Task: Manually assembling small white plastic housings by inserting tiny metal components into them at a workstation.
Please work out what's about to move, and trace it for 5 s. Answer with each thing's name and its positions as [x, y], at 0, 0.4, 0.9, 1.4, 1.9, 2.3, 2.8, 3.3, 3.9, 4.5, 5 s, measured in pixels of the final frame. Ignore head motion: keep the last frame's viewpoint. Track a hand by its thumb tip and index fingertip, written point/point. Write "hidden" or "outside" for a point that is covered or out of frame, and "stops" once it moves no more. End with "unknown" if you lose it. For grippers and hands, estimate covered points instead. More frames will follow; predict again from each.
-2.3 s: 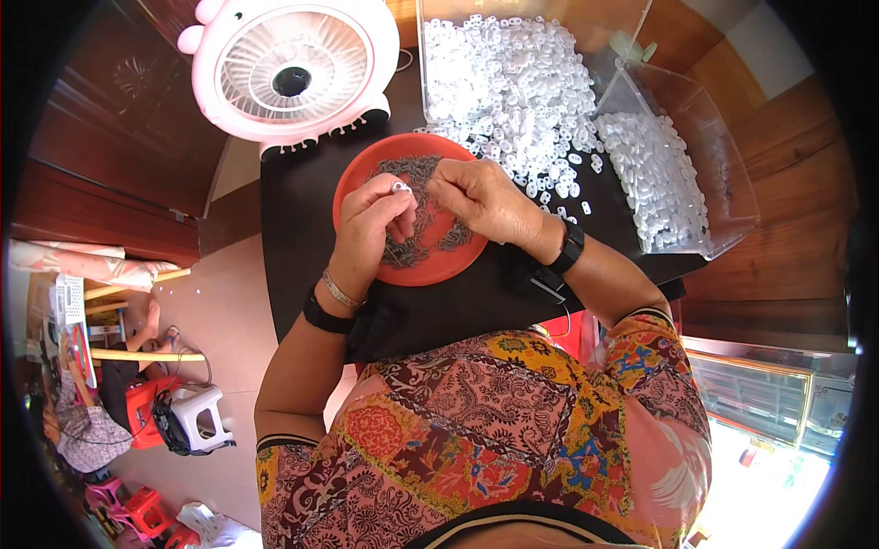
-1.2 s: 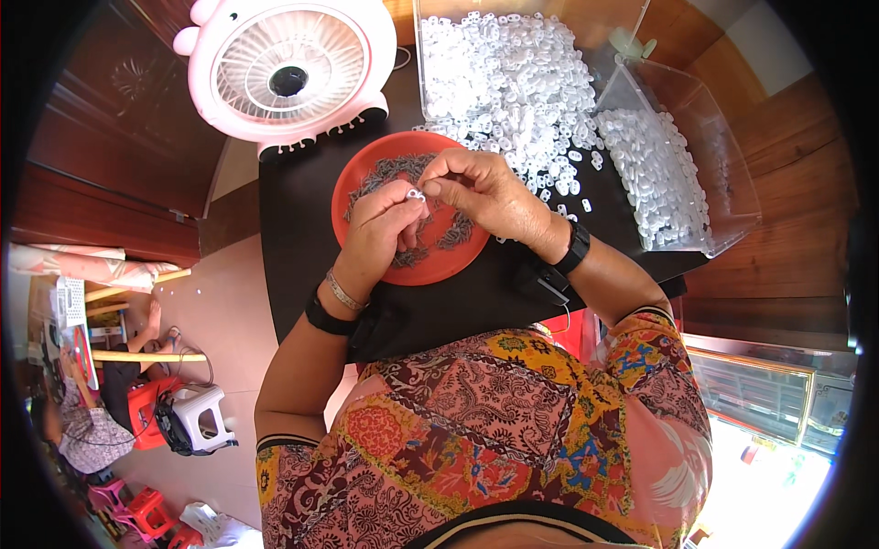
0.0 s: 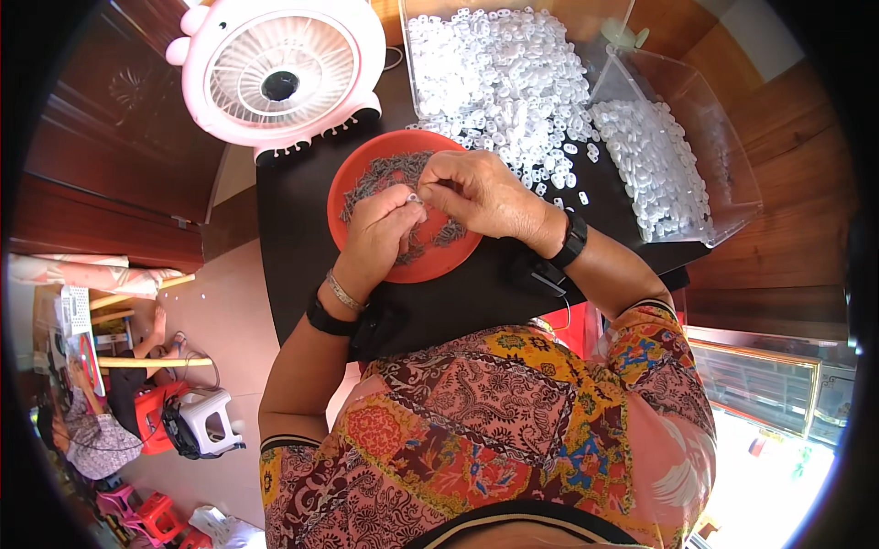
left hand: [414, 208]/[418, 222] [416, 208]/[418, 224] [404, 198]/[410, 215] [401, 198]/[410, 215] [407, 194]/[424, 206] [412, 201]/[431, 212] [405, 201]/[426, 210] [392, 196]/[413, 209] [399, 194]/[414, 210] unknown
right hand: [428, 195]/[436, 193] [423, 198]/[431, 195] [494, 128]/[500, 125] [477, 132]/[481, 125] [427, 180]/[421, 178] [424, 181]/[417, 176] [421, 186]/[419, 183] [420, 190]/[406, 183] [420, 179]/[412, 179] [425, 175]/[418, 171] [426, 177]/[418, 172]

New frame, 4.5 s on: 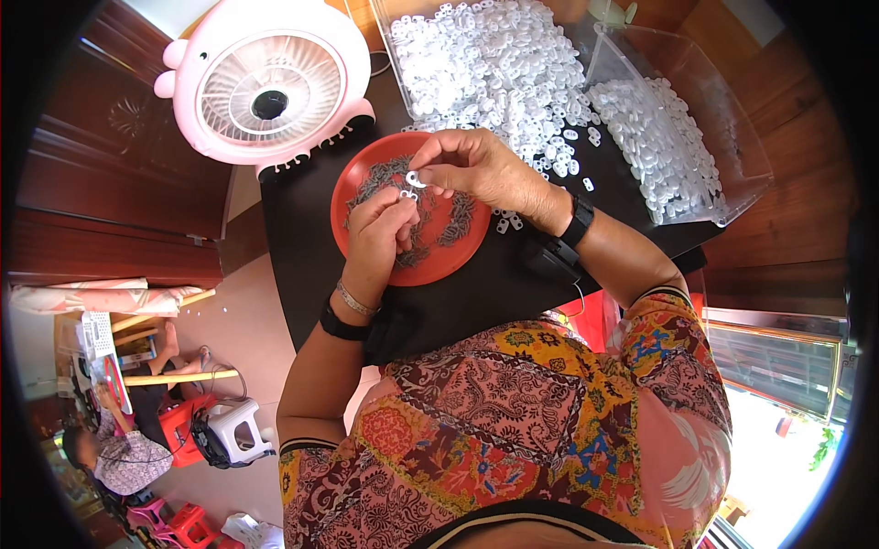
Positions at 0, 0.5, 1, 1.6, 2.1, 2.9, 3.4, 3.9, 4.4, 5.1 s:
small white plastic housing cover: [415, 180] [415, 179] [415, 183] [408, 186] [409, 189] [413, 198] [412, 207] [412, 191] [416, 203] hidden
right hand: [422, 176]/[415, 173] [423, 178]/[416, 173] [422, 180]/[417, 177] [422, 197]/[410, 187] [419, 204]/[409, 182] [413, 216]/[405, 186] [409, 220]/[410, 208] [415, 216]/[408, 186] [412, 223]/[412, 207] [580, 32]/[591, 21]

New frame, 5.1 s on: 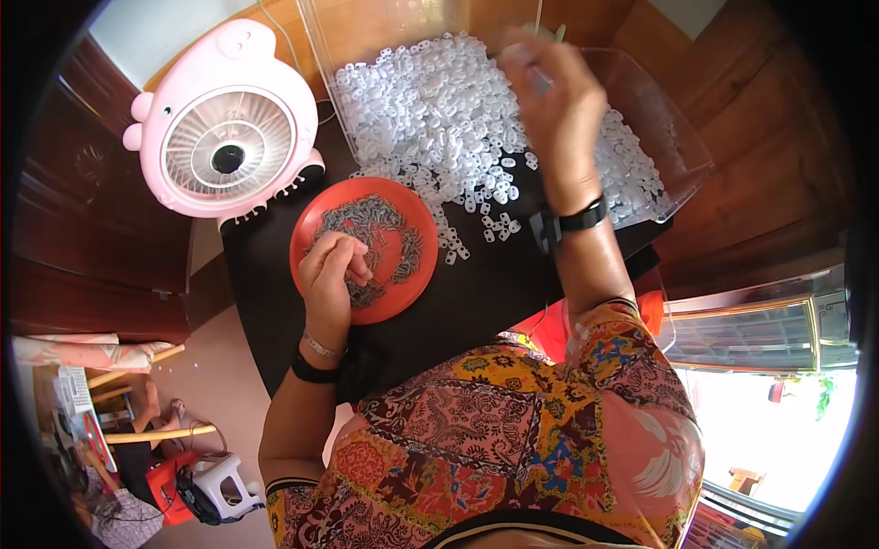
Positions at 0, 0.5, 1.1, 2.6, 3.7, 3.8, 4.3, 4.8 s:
small white plastic housing base: hidden hidden hidden [348, 234] [355, 235] [357, 236] [364, 240] [365, 241]
left hand: [342, 238]/[361, 251] [348, 234]/[364, 248] [345, 235]/[362, 247] [347, 235]/[354, 248] [353, 237]/[362, 247] [356, 239]/[365, 251] [362, 243]/[369, 257] [363, 242]/[369, 257]
right hand: [506, 64]/[516, 52] [430, 170]/[427, 159] [410, 169]/[414, 172] [371, 229]/[389, 229] [377, 221]/[375, 226] [375, 220]/[374, 226] [377, 229]/[379, 229] [376, 230]/[380, 229]

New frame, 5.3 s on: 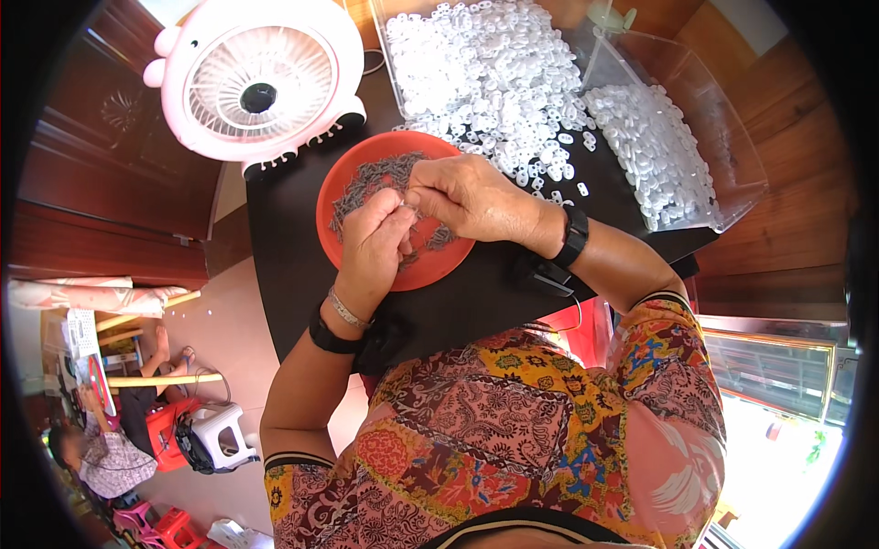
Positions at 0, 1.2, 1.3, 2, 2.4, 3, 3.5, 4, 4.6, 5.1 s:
small white plastic housing base: [408, 206] [406, 200] [405, 200] [395, 197] [421, 216] [393, 193] [399, 200] stops
small white plastic housing cover: hidden [412, 172] [407, 183] [410, 181] [411, 185] [409, 181] [408, 183] [403, 192] [398, 195] [403, 200]
left hand: [408, 209]/[410, 224] [400, 201]/[416, 211] [401, 201]/[418, 210] [388, 202]/[401, 212] [414, 216]/[432, 219] [389, 199]/[399, 212] [395, 203]/[400, 220] [397, 203]/[406, 215] [388, 192]/[406, 203] [390, 196]/[415, 206]
right hand: [413, 198]/[425, 196] [427, 168]/[412, 156] [421, 180]/[404, 169] [422, 179]/[413, 170] [416, 182]/[400, 176] [418, 180]/[412, 173] [415, 182]/[412, 177] [413, 192]/[407, 190] [414, 214]/[400, 188] [404, 224]/[396, 190]

